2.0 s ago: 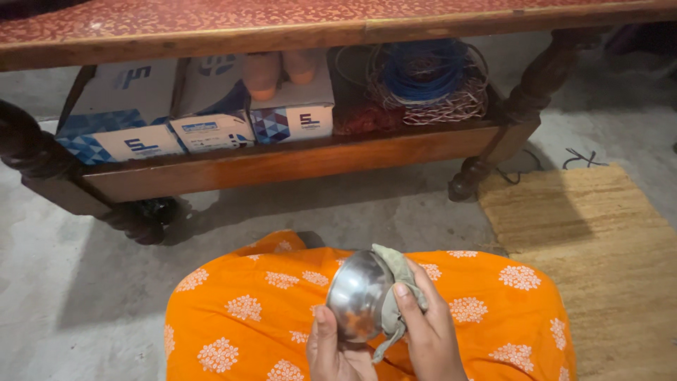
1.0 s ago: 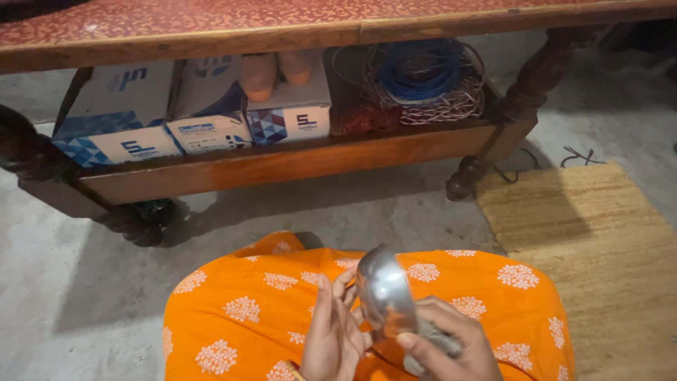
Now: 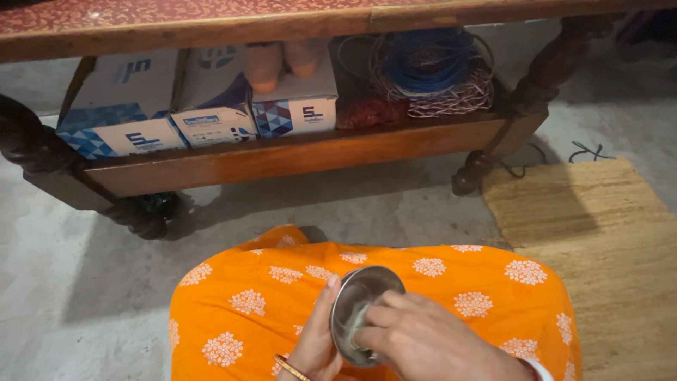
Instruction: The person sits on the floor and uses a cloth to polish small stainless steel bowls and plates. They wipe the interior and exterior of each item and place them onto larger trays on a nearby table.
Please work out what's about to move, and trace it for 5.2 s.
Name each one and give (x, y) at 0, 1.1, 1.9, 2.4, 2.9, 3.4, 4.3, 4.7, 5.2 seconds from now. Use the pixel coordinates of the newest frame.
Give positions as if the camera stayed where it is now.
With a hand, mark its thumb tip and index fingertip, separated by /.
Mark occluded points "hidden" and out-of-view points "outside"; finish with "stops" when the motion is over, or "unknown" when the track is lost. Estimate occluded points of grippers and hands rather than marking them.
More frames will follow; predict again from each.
small steel bowl: (365, 312) (348, 306) (364, 311) (362, 309) (366, 310) (364, 308) (365, 292) (377, 293) (390, 291)
grey-green cloth: (360, 326) (391, 332) (407, 327) (365, 303) (382, 317) (376, 303) (400, 343) (627, 311) (581, 341)
left hand: (328, 282)/(365, 283) (292, 298)/(342, 255) (327, 276)/(365, 278) (329, 281)/(359, 268) (330, 284)/(366, 265) (333, 280)/(367, 269) (331, 288)/(354, 255) (321, 282)/(362, 263) (339, 274)/(369, 258)
right hand: (385, 359)/(362, 343) (399, 318)/(376, 291) (424, 361)/(402, 342) (383, 328)/(361, 296) (374, 311)/(364, 287) (377, 336)/(357, 304) (409, 334)/(379, 319) (635, 309)/(620, 286) (576, 338)/(578, 321)

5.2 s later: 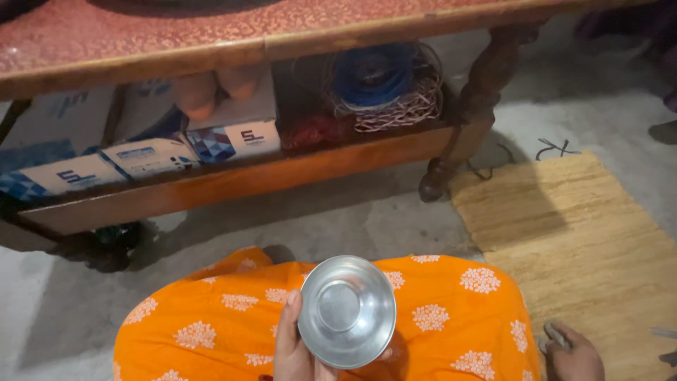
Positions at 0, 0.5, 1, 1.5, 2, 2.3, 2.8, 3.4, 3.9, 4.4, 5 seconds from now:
small steel bowl: (346, 311) (352, 305) (366, 294) (395, 271) (449, 175) outside outside outside outside outside outside
grey-green cloth: (552, 339) (568, 351) (593, 371) stops
left hand: (291, 298)/(324, 278) (295, 286)/(329, 270) (300, 268)/(337, 253) (323, 274)/(349, 226) (367, 175)/(382, 126) outside outside outside outside outside outside
right hand: (549, 334)/(551, 316) (502, 320)/(507, 288) (442, 296)/(420, 276) (477, 300)/(457, 258) (489, 245)/(507, 164) (553, 87)/(559, 6) outside outside outside outside outside

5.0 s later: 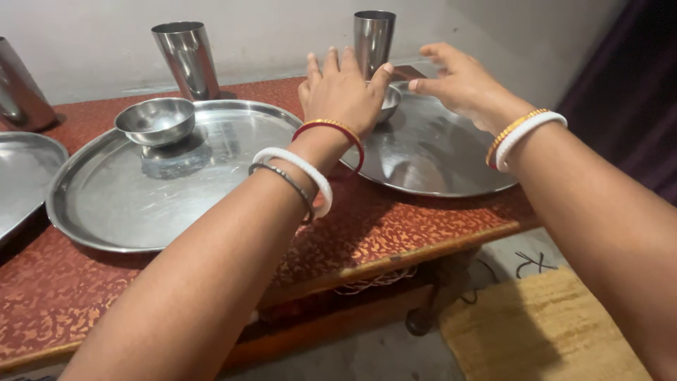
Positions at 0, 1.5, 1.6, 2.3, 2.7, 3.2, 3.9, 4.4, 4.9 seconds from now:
left hand: (388, 67)/(345, 49) outside outside outside outside outside outside outside outside
right hand: (412, 87)/(423, 53) outside outside outside outside outside outside outside outside

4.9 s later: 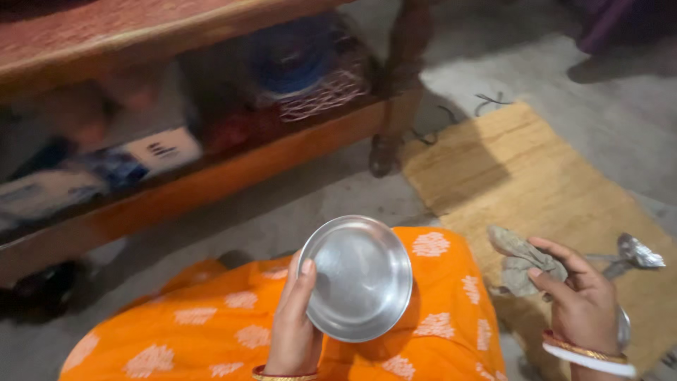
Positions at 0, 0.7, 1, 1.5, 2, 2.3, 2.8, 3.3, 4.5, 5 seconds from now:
grey-green cloth: (525, 264) (235, 378) (266, 373) (223, 329) outside (219, 364) outside (285, 306) (199, 361) (255, 322)
small steel plate: (354, 278) (279, 333) (267, 348) (266, 346) (250, 323) (256, 338) (258, 343) (299, 328) (282, 295) (282, 315)
left hand: (303, 263)/(324, 240) (204, 330)/(240, 282) (199, 329)/(240, 289) (215, 328)/(239, 289) (187, 333)/(213, 287) (201, 336)/(228, 289) (194, 332)/(229, 293) (228, 333)/(251, 340) (251, 339)/(268, 333) (253, 346)/(272, 346)
right hand: (529, 274)/(531, 241) (271, 377)/(227, 358) outside (274, 339)/(238, 310) outside (264, 336)/(226, 304) outside (323, 301)/(298, 278) (268, 352)/(219, 336) (295, 299)/(276, 261)

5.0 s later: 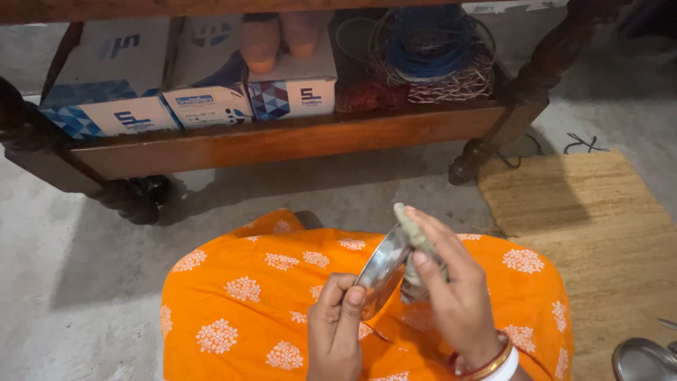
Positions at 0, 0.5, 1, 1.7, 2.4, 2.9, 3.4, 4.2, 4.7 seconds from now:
grey-green cloth: (417, 254) (404, 256) (392, 314) (361, 256) (364, 254) (366, 252) (353, 258) (425, 304) (369, 310)
small steel plate: (383, 272) (372, 275) (361, 250) (356, 261) (336, 258) (342, 258) (368, 249) (358, 258) (362, 272)
left hand: (358, 289)/(369, 295) (341, 286)/(355, 289) (324, 277)/(336, 275) (313, 264)/(326, 265) (279, 253)/(293, 252) (287, 257)/(299, 262) (327, 269)/(339, 274) (295, 264)/(308, 265) (309, 261)/(350, 246)
right hand: (420, 256)/(412, 218) (408, 256)/(396, 221) (387, 286)/(369, 278) (369, 281)/(358, 237) (430, 296)/(397, 274) (398, 287)/(366, 252) (363, 302)/(335, 258) (431, 286)/(411, 263) (394, 339)/(374, 317)

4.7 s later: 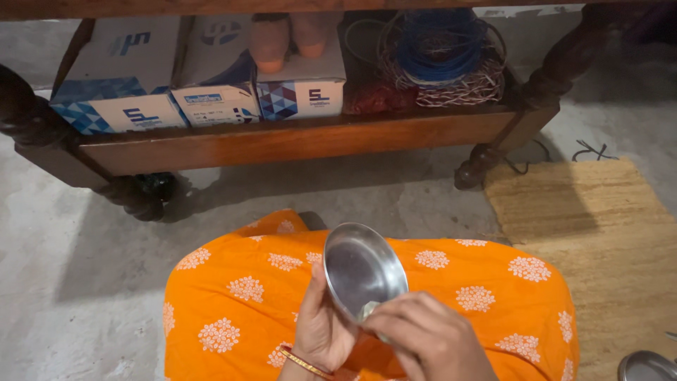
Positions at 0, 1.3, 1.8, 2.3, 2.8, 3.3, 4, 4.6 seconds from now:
grey-green cloth: (371, 314) (377, 259) (387, 315) (384, 321) (378, 310) (350, 340) (355, 347) (359, 355)
small steel plate: (365, 275) (354, 301) (347, 295) (342, 297) (342, 298) (347, 297) (338, 290) (348, 295)
left hand: (312, 263)/(353, 249) (316, 271)/(355, 263) (309, 278)/(348, 266) (297, 280)/(342, 269) (294, 281)/(342, 273) (309, 284)/(345, 264) (309, 293)/(330, 237) (315, 299)/(340, 241)
right hand: (397, 344)/(376, 322) (395, 297)/(370, 269) (394, 317)/(370, 291) (378, 315)/(359, 290) (376, 306)/(359, 280) (381, 364)/(347, 346) (366, 358)/(339, 327) (367, 362)/(335, 341)

